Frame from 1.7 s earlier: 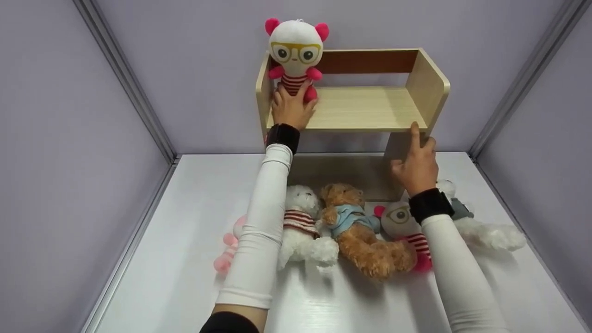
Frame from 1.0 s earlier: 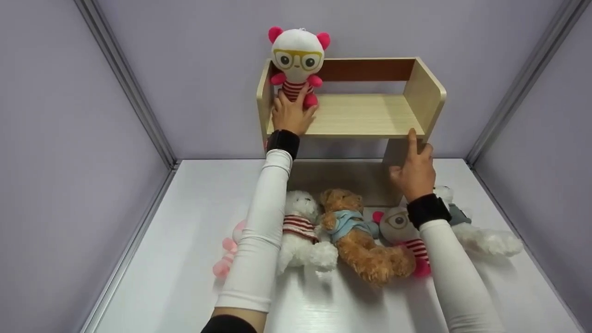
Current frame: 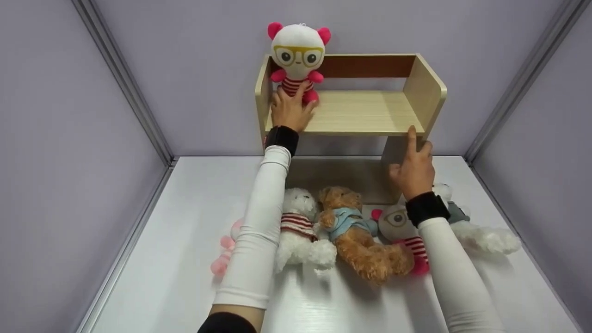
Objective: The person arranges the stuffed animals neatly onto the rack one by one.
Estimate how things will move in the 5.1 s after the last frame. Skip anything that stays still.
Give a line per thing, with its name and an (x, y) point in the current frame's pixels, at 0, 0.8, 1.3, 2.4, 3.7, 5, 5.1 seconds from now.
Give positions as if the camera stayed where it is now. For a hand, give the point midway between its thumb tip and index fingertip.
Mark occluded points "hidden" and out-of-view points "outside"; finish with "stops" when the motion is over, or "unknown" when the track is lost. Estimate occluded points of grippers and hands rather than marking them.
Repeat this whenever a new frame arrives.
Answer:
white and pink plush panda with yellow glasses: (401, 232) (401, 232) (401, 232) (400, 230) (381, 91) (361, 75) (360, 74)

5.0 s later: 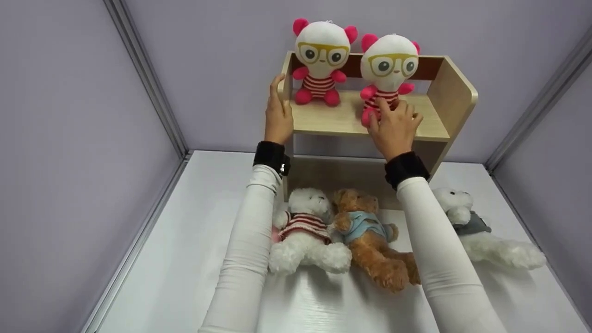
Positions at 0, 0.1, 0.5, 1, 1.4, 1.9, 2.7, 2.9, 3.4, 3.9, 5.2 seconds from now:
white and pink plush panda with yellow glasses: (388, 76) (386, 75) (383, 70) stops
pink plush frog in striped shirt: (275, 238) (275, 238) (275, 238) (275, 238) (275, 238) (275, 238) (275, 238) (275, 238) (275, 238) hidden (253, 251)
left hand: (286, 88) (286, 88) (286, 89) (286, 89) (285, 89) (286, 89) (286, 89) (285, 89) (283, 101) unknown
right hand: (374, 107) (372, 107) (363, 105) (358, 103) (360, 102) (360, 108) (360, 109) (360, 114) (359, 136) (361, 138) (450, 128)

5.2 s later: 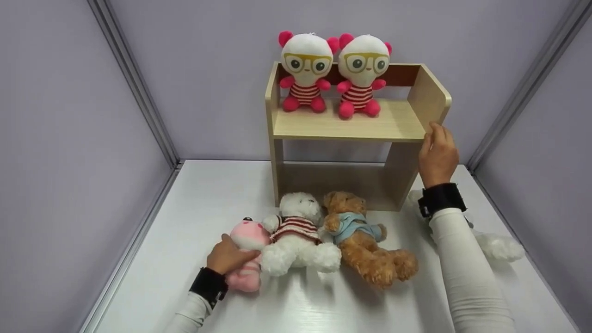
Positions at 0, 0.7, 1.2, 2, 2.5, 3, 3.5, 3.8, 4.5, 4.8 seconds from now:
pink plush frog in striped shirt: (248, 252) (253, 242) (258, 240) (254, 221) (350, 154) (407, 102) (421, 93) (416, 87) (412, 78) (412, 79)
left hand: (248, 246) (248, 236) (257, 235) (255, 206) (346, 148) (405, 99) (416, 89) (414, 89) (419, 100) (417, 105)

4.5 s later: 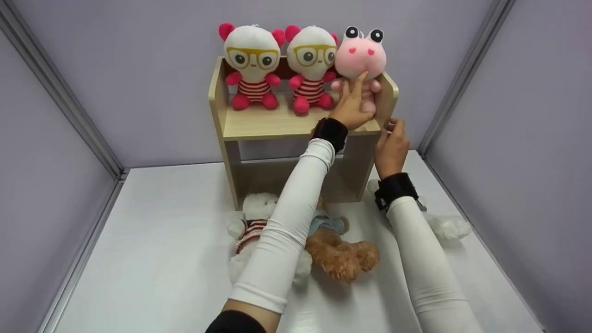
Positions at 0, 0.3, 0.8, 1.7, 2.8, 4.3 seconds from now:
left hand: (368, 92) (367, 97) (333, 109) (318, 104) (317, 105) (300, 186)
right hand: (386, 125) (386, 125) (381, 120) (341, 110) (337, 108) (359, 115)

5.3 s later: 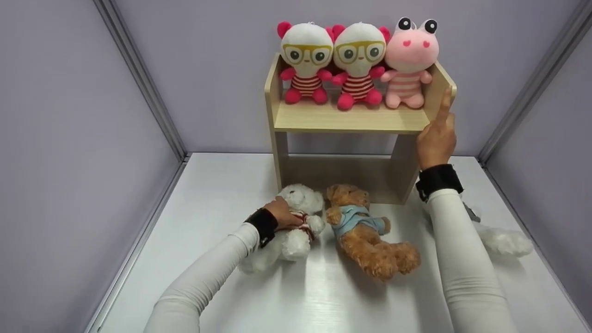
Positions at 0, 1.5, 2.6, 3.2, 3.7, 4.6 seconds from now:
white teddy bear in red striped sweater: (293, 224) (304, 230) (334, 243) (325, 202) (316, 172) (311, 160)
brown teddy bear in blue shirt: (359, 228) (359, 228) (389, 246) stops
left hand: (292, 214) (309, 220) (340, 235) (324, 190) (313, 159) (307, 147)
right hand: (441, 106) (440, 108) (441, 108) (433, 111) (425, 124) (425, 125)

